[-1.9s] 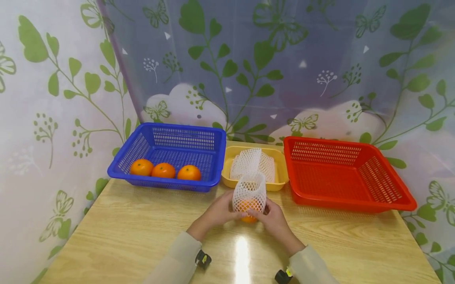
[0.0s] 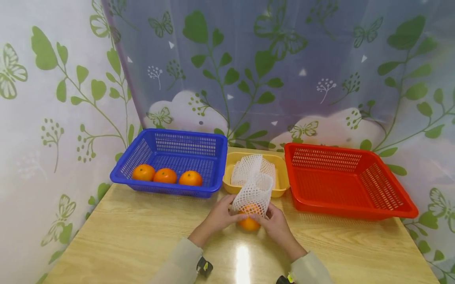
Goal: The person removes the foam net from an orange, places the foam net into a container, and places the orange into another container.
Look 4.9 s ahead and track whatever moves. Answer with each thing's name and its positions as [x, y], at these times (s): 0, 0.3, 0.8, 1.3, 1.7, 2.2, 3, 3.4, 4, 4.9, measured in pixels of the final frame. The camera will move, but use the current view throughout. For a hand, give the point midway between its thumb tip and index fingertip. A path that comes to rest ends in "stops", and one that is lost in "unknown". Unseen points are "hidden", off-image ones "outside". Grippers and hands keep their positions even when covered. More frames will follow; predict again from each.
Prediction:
white foam net: [255, 195] [255, 194] [255, 195] [251, 196] [252, 198] [260, 186] [256, 160] [253, 165] [248, 166] [251, 169]
left hand: [245, 202] [246, 200] [250, 203] [250, 206] [250, 207] [249, 208] [252, 212] stops
right hand: [251, 203] [252, 203] [254, 201] [262, 194] [262, 194] [269, 180] [266, 157] [262, 161] [253, 159] [248, 167]

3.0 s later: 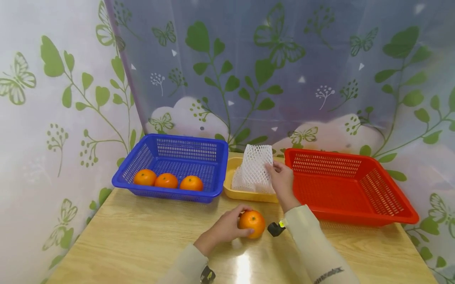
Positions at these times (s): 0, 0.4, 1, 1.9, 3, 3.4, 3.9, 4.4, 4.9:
orange: [251, 224] [251, 224] [251, 224] [252, 226] [228, 215] [206, 175] [200, 161] [200, 165] [202, 168]
white foam net: [257, 165] [254, 170] [248, 171] [251, 174] [264, 174] stops
left hand: [252, 217] [251, 217] [251, 218] [254, 218] [227, 204] [206, 168] [202, 156] [203, 157] [207, 161]
right hand: [266, 161] [262, 166] [254, 164] [249, 172] [221, 177] stops

